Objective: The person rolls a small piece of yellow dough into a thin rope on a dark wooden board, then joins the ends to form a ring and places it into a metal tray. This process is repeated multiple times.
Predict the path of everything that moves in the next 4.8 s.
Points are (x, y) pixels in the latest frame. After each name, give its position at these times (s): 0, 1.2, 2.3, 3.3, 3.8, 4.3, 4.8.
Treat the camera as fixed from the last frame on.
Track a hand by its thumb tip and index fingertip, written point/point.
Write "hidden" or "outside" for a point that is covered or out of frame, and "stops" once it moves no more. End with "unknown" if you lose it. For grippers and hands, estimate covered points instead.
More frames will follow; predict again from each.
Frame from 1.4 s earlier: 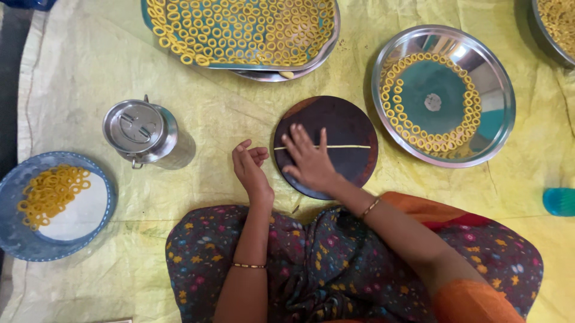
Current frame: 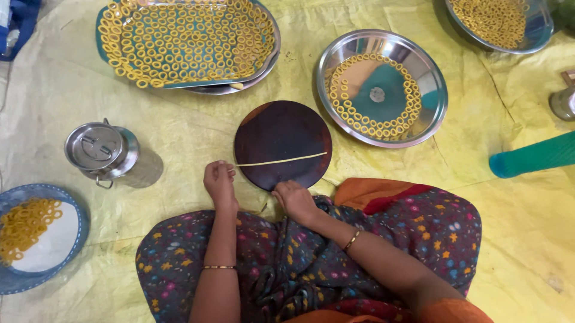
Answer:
thin yellow dough rope: (277, 161) (303, 159) (296, 157) (286, 164) (272, 168) (269, 170) (285, 166)
left hand: (221, 162)/(225, 164) (302, 160)/(301, 151) (304, 153)/(305, 154) (306, 157)/(307, 157) (304, 159)/(306, 161) (306, 162)/(302, 155) (310, 155)/(308, 148)
right hand: (274, 194)/(280, 192) (329, 154)/(329, 152) (321, 150)/(322, 148) (310, 150)/(318, 145) (312, 159)/(306, 151) (315, 155)/(312, 148) (316, 151)/(311, 139)

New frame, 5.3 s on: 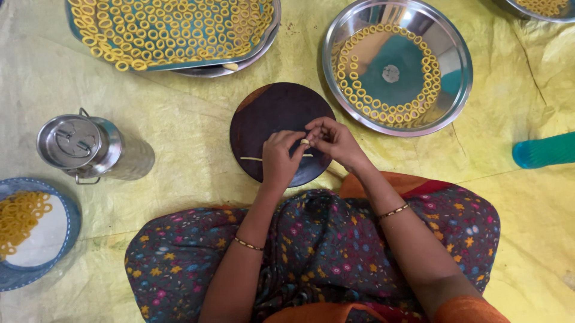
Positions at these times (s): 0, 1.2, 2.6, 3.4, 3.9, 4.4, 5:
small yellow dough ring: (305, 142) (294, 151) (263, 138) (265, 146) (267, 146) (260, 144) (254, 145)
round steel tray with dough rings: (397, 66) (397, 66) (397, 66) (399, 66) (395, 72) (389, 82) (390, 85)
left hand: (306, 145)/(302, 136) (292, 145)/(295, 149) (259, 143)/(263, 137) (257, 146)/(264, 147) (261, 147)/(266, 147) (264, 152)/(263, 144) (251, 144)/(256, 147)
right hand: (312, 143)/(308, 129) (306, 140)/(304, 130) (298, 148)/(296, 145) (376, 130)/(375, 121) (363, 130)/(363, 126) (336, 138)/(336, 124) (300, 153)/(299, 145)

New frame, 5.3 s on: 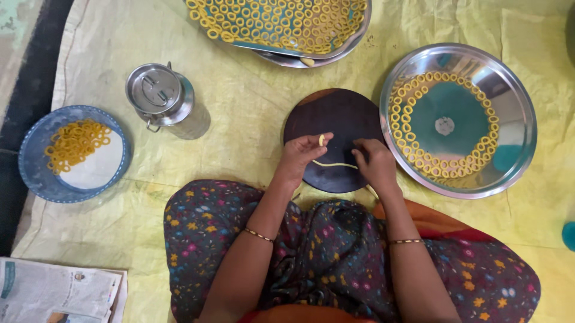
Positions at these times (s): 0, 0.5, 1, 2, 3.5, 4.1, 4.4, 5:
small yellow dough ring: (322, 140) (330, 152) (334, 139) (417, 131) (423, 117) (377, 102) (367, 122) (367, 125)
left hand: (325, 149)/(325, 139) (325, 157)/(324, 152) (327, 145)/(326, 139) (331, 147)/(332, 138) (332, 144)/(332, 137) (335, 144)/(337, 137) (332, 148)/(334, 140) (327, 146)/(328, 141)
right hand: (354, 150)/(357, 142) (341, 151)/(342, 144) (336, 148)/(329, 147) (400, 123)/(402, 121) (417, 118)/(422, 118) (376, 106)/(377, 103) (356, 123)/(359, 120) (502, 167)/(509, 174)

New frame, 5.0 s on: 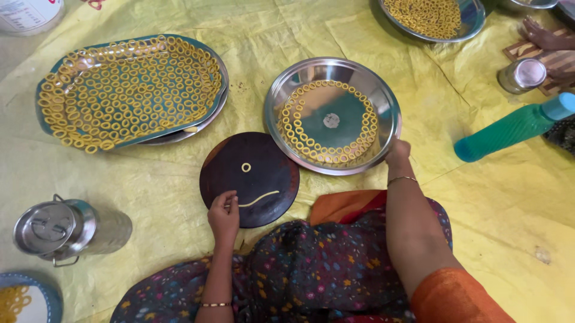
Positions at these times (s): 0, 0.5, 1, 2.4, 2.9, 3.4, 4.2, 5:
small yellow dough ring: (246, 167) (246, 167) (246, 167) (246, 167) (246, 167) (242, 171) (230, 198) (234, 211)
round steel tray with dough rings: (332, 116) (319, 96) (281, 82) (325, 114) (322, 112) stops
left hand: (235, 199)/(234, 194) (240, 202)/(239, 198) (232, 206)/(229, 182) (315, 158)/(310, 152) (322, 162)/(326, 165) (230, 213)/(228, 204) (241, 204)/(232, 193) (237, 202)/(246, 204)
right hand: (384, 136)/(393, 139) (357, 136)/(357, 134) (348, 146)/(346, 144) (378, 105)/(381, 101) (322, 125)/(322, 117) (256, 172)/(251, 167) (244, 195)/(239, 192) (241, 208)/(238, 204)

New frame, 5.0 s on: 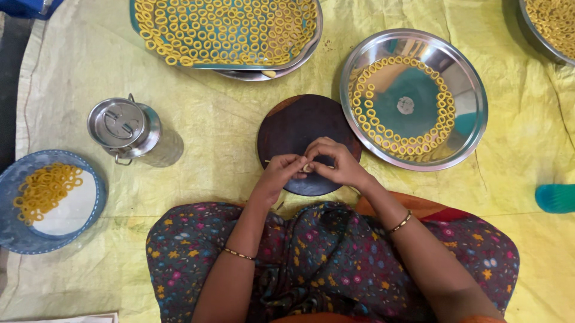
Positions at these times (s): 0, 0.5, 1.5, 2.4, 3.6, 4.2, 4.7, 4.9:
small yellow dough ring: (307, 167) (308, 158) (298, 155) (297, 158) (369, 109) (382, 89) (374, 85) (374, 87)
left hand: (304, 159)/(311, 164) (304, 162)/(309, 161) (293, 153)/(302, 154) (291, 148)/(300, 155) (294, 149)/(294, 146) (295, 153)/(295, 150) stops
right hand: (310, 166)/(309, 161) (318, 153)/(314, 147) (312, 153)/(308, 149) (305, 163)/(302, 157) (368, 112)/(367, 107) (385, 87)/(386, 85) (378, 84)/(379, 82) (381, 85)/(378, 82)

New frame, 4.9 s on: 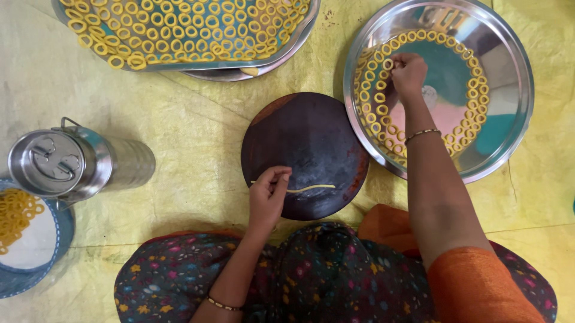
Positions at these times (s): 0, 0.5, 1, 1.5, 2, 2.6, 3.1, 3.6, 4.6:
thin yellow dough rope: (294, 190) (294, 190) (294, 194) (294, 193) (296, 187) (309, 169) (309, 175) (315, 184) (315, 196)
left hand: (286, 174)/(290, 170) (269, 167)/(272, 162) (266, 170)/(266, 169) (280, 174)/(278, 175) (304, 191)/(303, 175) (301, 175)/(304, 174) (303, 175)/(308, 173) (310, 186)/(311, 183) (308, 187)/(312, 190)
right hand: (398, 61)/(395, 57) (387, 88)/(385, 81) (328, 196)/(329, 185) (332, 187)/(333, 183) (329, 183)/(329, 177) (333, 173)/(333, 169) (323, 184)/(319, 173) (319, 184)/(323, 172) (317, 198)/(313, 191)

